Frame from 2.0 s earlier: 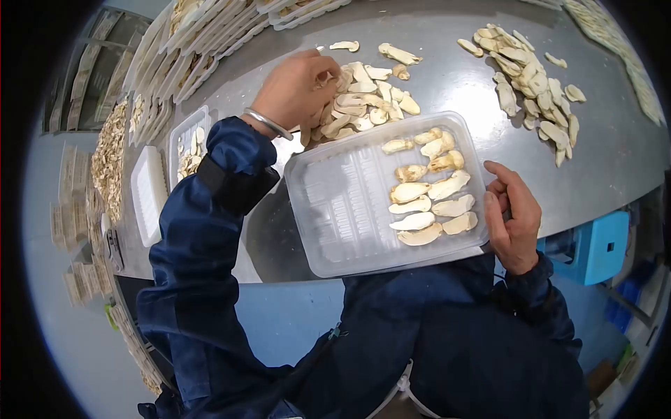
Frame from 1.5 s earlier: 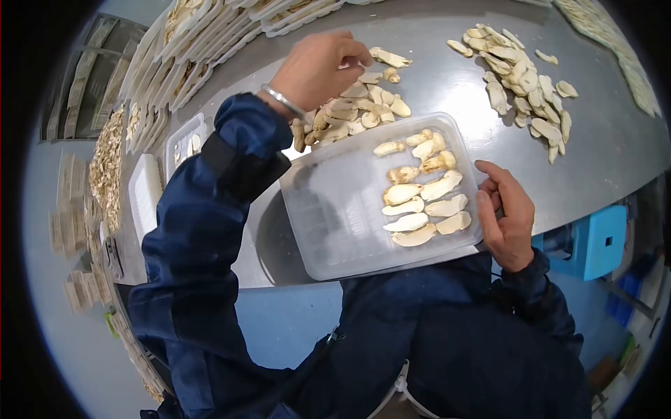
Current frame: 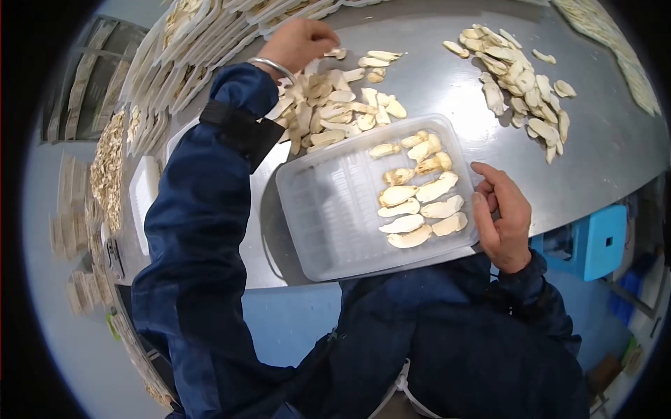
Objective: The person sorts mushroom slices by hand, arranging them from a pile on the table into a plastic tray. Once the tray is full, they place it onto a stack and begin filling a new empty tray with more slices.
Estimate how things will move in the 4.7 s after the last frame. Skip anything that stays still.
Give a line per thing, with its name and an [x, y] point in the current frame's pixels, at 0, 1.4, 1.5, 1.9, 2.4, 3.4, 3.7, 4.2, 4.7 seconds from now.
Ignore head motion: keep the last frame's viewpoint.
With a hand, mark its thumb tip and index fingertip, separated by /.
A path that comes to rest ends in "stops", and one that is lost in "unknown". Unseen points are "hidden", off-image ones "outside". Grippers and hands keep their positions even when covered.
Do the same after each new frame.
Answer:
tan tapered mushroom slice: hidden [394, 160] [393, 165] [392, 164] [380, 164] stops
short brownish mushroom slice: hidden hidden hidden hidden hidden hidden hidden [264, 142] [239, 146]
left hand: [329, 44]/[331, 43] [378, 167]/[379, 158] [380, 168]/[380, 160] [382, 164]/[381, 155] [258, 125]/[257, 108] [247, 125]/[252, 114] [249, 135]/[254, 123] [262, 153]/[265, 136] [250, 151]/[251, 141]

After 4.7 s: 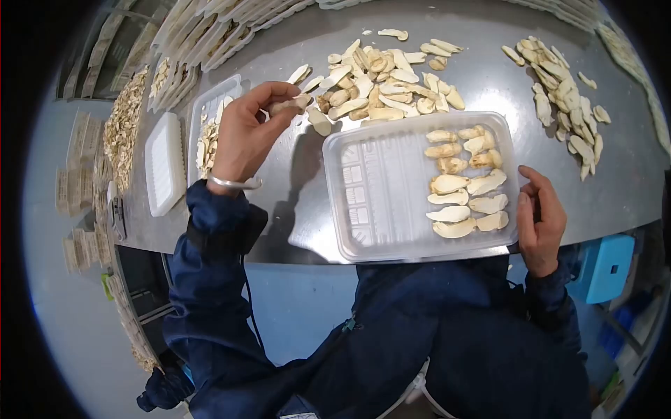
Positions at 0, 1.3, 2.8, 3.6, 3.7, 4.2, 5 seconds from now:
short brownish mushroom slice: [290, 105] [352, 144] [358, 149] stops
short yellowish mushroom slice: hidden [297, 101] [361, 160] stops
stubby brown-capped mushroom slice: hidden hidden [337, 99] [335, 90] [327, 95] [362, 175] [365, 183]
left hand: [301, 113]/[303, 102] [345, 151]/[342, 140] [342, 161]/[344, 149] [332, 98]/[329, 88] [326, 107]/[326, 100] [350, 178]/[356, 165] [336, 118]/[328, 109]

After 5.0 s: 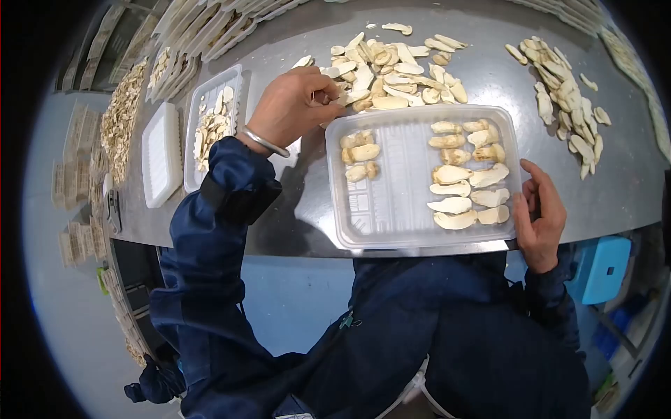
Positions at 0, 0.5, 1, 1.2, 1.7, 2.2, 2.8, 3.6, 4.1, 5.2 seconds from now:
large clear plastic tray: [424, 178] [424, 178] [424, 178] [424, 178] [430, 183] [445, 204] [438, 199] stops
long pale mushroom slice: [349, 98] [341, 91] [373, 192] [372, 189] [384, 208] stops
thick mushroom slice with golden cap: hidden hidden hidden hidden [438, 109] [438, 109] [436, 115] [404, 168] [424, 150] [417, 151]
left hand: [338, 109]/[330, 99] [331, 108]/[332, 101] [355, 191]/[353, 185] [354, 186]/[350, 179] [357, 111]/[358, 103] [387, 104]/[384, 94] [421, 115]/[421, 102] [391, 170]/[384, 153] [412, 158]/[409, 142] [444, 63]/[432, 52]
right hand: [520, 197]/[525, 164] [519, 198]/[526, 164] [519, 198]/[525, 165] [520, 198]/[525, 166] [523, 210]/[527, 170] [541, 221]/[542, 179] [534, 222]/[533, 182] stops

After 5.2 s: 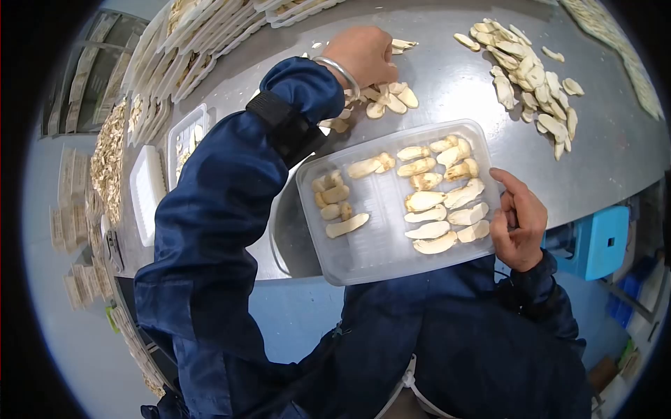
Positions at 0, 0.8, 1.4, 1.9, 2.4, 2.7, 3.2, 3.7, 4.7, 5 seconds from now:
long curved mushroom slice: hidden hidden hidden hidden hidden hidden hidden [317, 73] [360, 171] [377, 180]
left hand: [390, 68]/[376, 60] [266, 52]/[268, 55] [198, 119]/[202, 118] [165, 130]/[167, 131] [313, 41]/[313, 33] [312, 45]/[307, 40] [194, 97]/[196, 87] [308, 79]/[311, 68] [359, 163]/[370, 158] [374, 174]/[381, 168]

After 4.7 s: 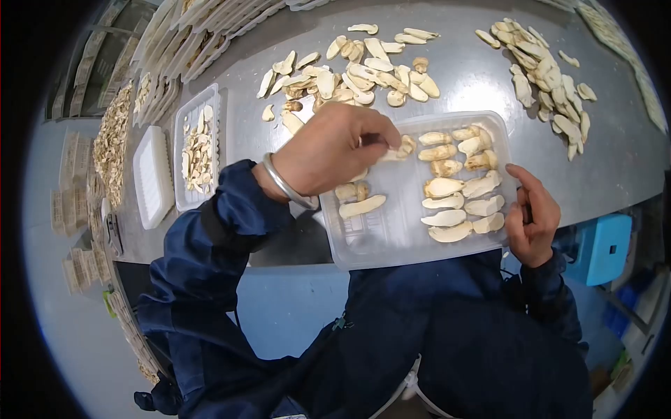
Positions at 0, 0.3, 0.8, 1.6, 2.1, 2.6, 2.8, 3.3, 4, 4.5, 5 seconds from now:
long curved mushroom slice: [386, 153] [402, 163] [392, 164] stops
small brown mushroom cap piece: [419, 65] [419, 65] [419, 65] [419, 66] [389, 186] stops
broad white mushroom slice: [325, 83] [325, 83] [325, 83] [325, 83] [325, 83] [325, 83] [329, 83] [414, 167] [413, 175] stops
small round-capped mushroom slice: hidden hidden hidden hidden [354, 50] [354, 50] [354, 50] [354, 50] [354, 50] [334, 43] [319, 58]
flat cream mushroom slice: hidden hidden hidden hidden [337, 47] [337, 47] [337, 47] [337, 47] [337, 39] [338, 35] [319, 48]
left hand: [381, 147]/[392, 143] [396, 159]/[403, 154] [370, 69]/[375, 63] [414, 63]/[413, 55] [386, 184]/[392, 177] [320, 99]/[326, 86] [315, 86]/[330, 73] [396, 156]/[416, 147] [346, 57]/[354, 45] [332, 43]/[339, 33] [324, 64]/[335, 53]

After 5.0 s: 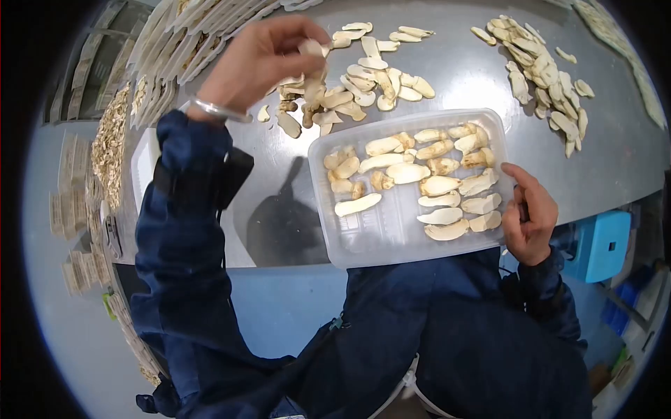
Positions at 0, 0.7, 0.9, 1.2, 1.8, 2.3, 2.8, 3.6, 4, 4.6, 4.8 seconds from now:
small round-capped mushroom slice: [312, 58] [355, 235] [355, 235] [362, 232] [360, 244] stops
flat cream mushroom slice: [312, 48] [366, 197] [346, 224] hidden hidden hidden [355, 219] [355, 219] hidden hidden hidden
slender brown-edged mushroom slice: hidden [311, 111] [311, 111] [311, 111] [311, 111] [311, 111] [311, 111] [311, 96] [358, 222] [400, 200] [399, 197]
left hand: [317, 64]/[328, 53] [357, 205]/[373, 196] [341, 222]/[355, 213] [346, 228]/[360, 222] [366, 222]/[375, 212] [363, 238]/[368, 229] [353, 194]/[360, 179] [310, 108]/[303, 108] [348, 221]/[350, 213] [386, 200]/[387, 193] [382, 196]/[385, 189]

